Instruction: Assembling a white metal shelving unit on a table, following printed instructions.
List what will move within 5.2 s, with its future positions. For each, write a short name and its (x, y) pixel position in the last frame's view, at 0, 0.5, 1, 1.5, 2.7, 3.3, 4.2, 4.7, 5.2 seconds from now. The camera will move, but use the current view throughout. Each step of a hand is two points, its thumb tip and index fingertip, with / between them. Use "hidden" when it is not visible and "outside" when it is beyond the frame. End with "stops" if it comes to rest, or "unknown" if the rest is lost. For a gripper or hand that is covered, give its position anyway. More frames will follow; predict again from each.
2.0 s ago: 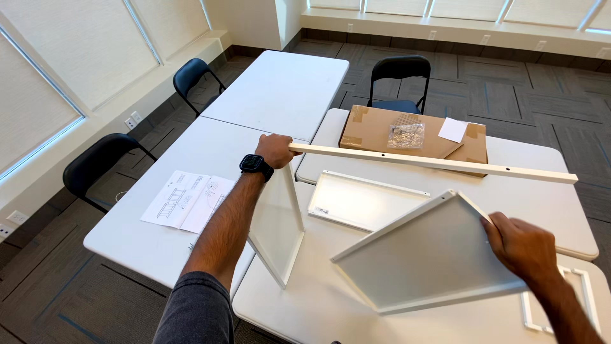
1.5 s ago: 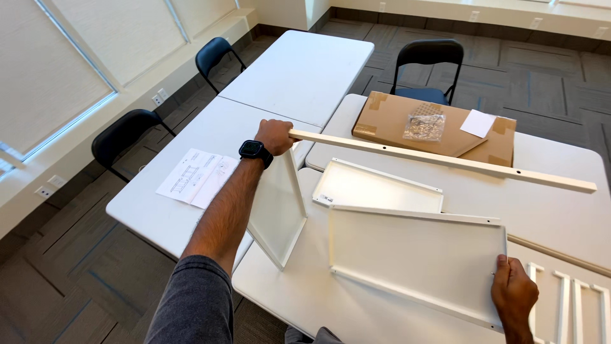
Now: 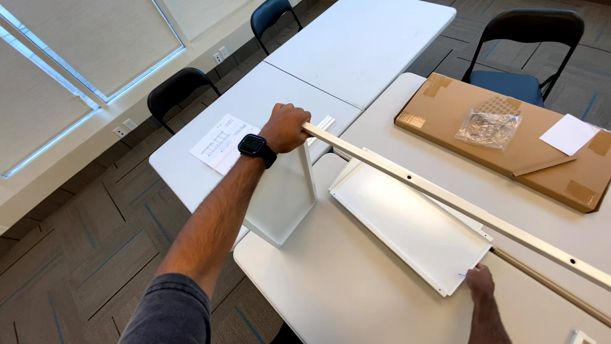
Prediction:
white metal shelf tray: (284, 191) (285, 193) (286, 194) (287, 193) (281, 195) (279, 195) (259, 206) (284, 230) (291, 242)
long white metal post: (444, 197) (454, 193) (452, 191) (446, 186) (464, 196) (435, 203) (425, 243) (424, 276) (429, 286)
white metal shelf tray: (411, 226) (413, 231) (414, 225) (410, 208) (403, 206) stops
small metal Allen key: hidden hidden hidden hidden hidden hidden (440, 248) (435, 286) (432, 293)
left hand: (305, 130)/(301, 132) (307, 128)/(301, 131) (307, 127)/(303, 130) (309, 129)/(304, 130) (314, 126)/(307, 128) (322, 128)/(321, 124) (285, 202)/(292, 171) (319, 249)/(328, 207) (329, 265)/(346, 227)
right hand: (471, 272)/(475, 265) (428, 287)/(463, 302) (425, 285)/(438, 288) (428, 261)/(440, 263) (428, 261)/(428, 257) (428, 215)/(447, 194) (477, 258)/(468, 248) (467, 295)/(458, 293) (463, 303)/(453, 308)

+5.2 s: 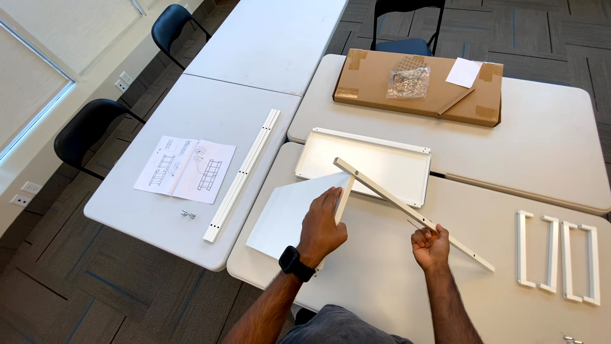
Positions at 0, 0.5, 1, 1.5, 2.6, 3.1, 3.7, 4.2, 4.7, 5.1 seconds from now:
small metal Allen key: (413, 226) (410, 230) (409, 245) hidden (384, 226) (378, 230) (391, 234) (446, 235) hidden hidden
left hand: (337, 225)/(338, 189) (346, 222)/(342, 188) (349, 223)/(341, 189) (368, 229)/(371, 219) (366, 229)/(369, 235) (368, 231)/(366, 245) (383, 236)/(381, 249) (406, 260)/(407, 256) (400, 244)/(399, 240) (363, 199)/(358, 207)
right hand: (438, 223)/(433, 230) (437, 223)/(426, 227) (410, 247)/(410, 232) (387, 233)/(383, 224) (399, 226)/(393, 216) (387, 226)/(376, 224) (401, 226)/(394, 223) (456, 226)/(456, 218) (456, 207)/(455, 202) (422, 196)/(428, 200)

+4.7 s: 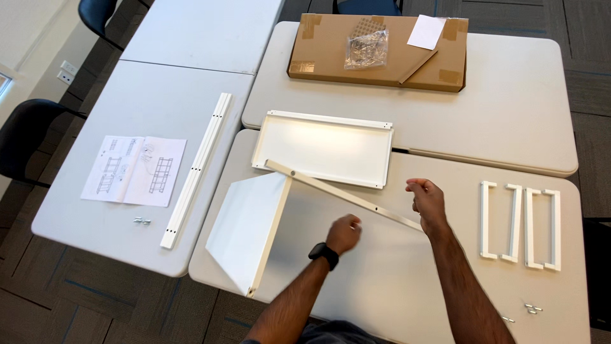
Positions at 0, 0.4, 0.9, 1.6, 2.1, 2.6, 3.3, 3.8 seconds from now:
left hand: (359, 227)/(359, 222) (324, 181)/(320, 189) (315, 175)/(313, 185) (319, 172)/(316, 178) (325, 174)/(320, 181) (342, 209)/(344, 216) (379, 266)/(374, 272) (335, 270)/(331, 274)
right hand: (410, 186)/(409, 181) (383, 173)/(390, 176) (386, 173)/(389, 177) (390, 165)/(393, 169) (390, 165)/(395, 168) (420, 175)/(410, 173) unknown

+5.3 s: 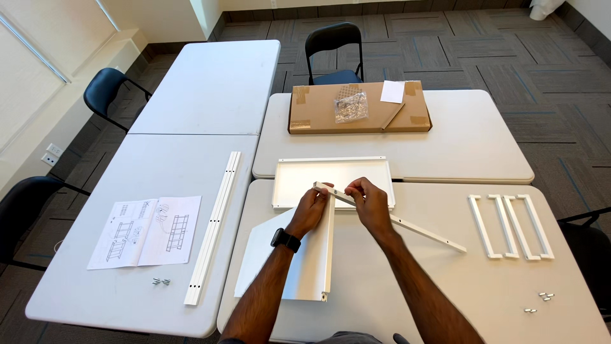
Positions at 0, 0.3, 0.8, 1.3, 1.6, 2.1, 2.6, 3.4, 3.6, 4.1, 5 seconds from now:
left hand: (325, 183)/(333, 184) (329, 183)/(335, 191) (328, 184)/(334, 192) (329, 184)/(334, 193) (328, 186)/(334, 193) (325, 181)/(336, 195) (328, 176)/(335, 201) (321, 181)/(330, 202) (324, 175)/(333, 197) (321, 182)/(330, 197) (327, 181)/(336, 187)
right hand: (346, 187)/(349, 190) (343, 188)/(346, 190) (339, 189)/(343, 190) (338, 191)/(340, 191) (338, 191)/(340, 191) (353, 195)/(349, 194) (352, 190)/(348, 191) (347, 177)/(348, 177) (344, 174)/(346, 173) (324, 180)/(323, 173) (361, 213)/(352, 206)

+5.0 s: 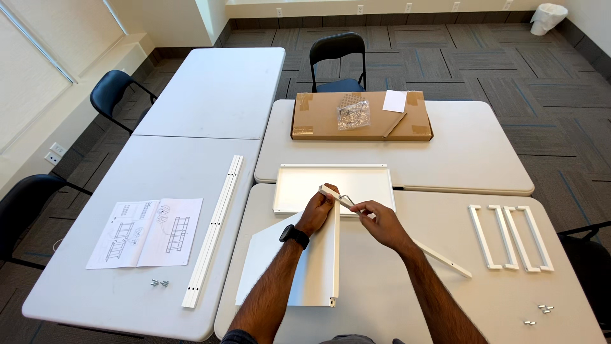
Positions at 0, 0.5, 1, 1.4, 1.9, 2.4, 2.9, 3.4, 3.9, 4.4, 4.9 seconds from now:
small metal Allen key: (347, 200) (344, 186) (344, 204) (351, 197) (345, 185) (348, 203) (348, 188) (347, 201) (350, 189) (345, 202) (349, 192)
right hand: (362, 219)/(354, 211) (348, 189)/(345, 188) (345, 203)/(342, 208) (359, 195)/(357, 207) (341, 185)/(344, 184) (362, 213)/(351, 212) (360, 194)/(347, 188) (362, 212)/(348, 215) (349, 186)/(347, 190) (345, 202)/(354, 224) (352, 186)/(352, 194)

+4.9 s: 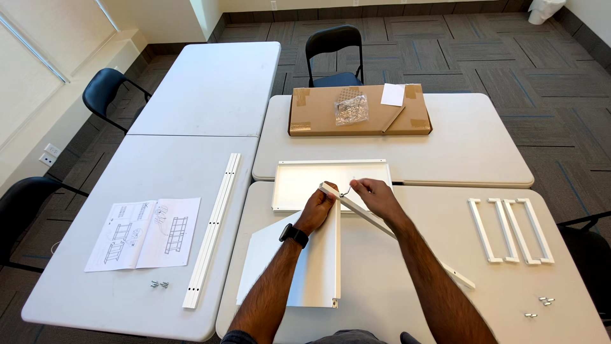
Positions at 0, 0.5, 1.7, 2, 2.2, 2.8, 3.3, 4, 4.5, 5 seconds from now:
small metal Allen key: (348, 189) (344, 197) (348, 197) (351, 197) (349, 195) (336, 192) (363, 195) (370, 192) (375, 190) (389, 201)
right hand: (351, 183)/(351, 191) (353, 214)/(346, 213) (350, 206)/(350, 216) (356, 208)/(359, 209) (356, 198)/(359, 201) (338, 197)/(339, 194) (365, 190)/(363, 187) (344, 198)/(346, 195) (376, 188)/(372, 191) (387, 200)/(380, 191)

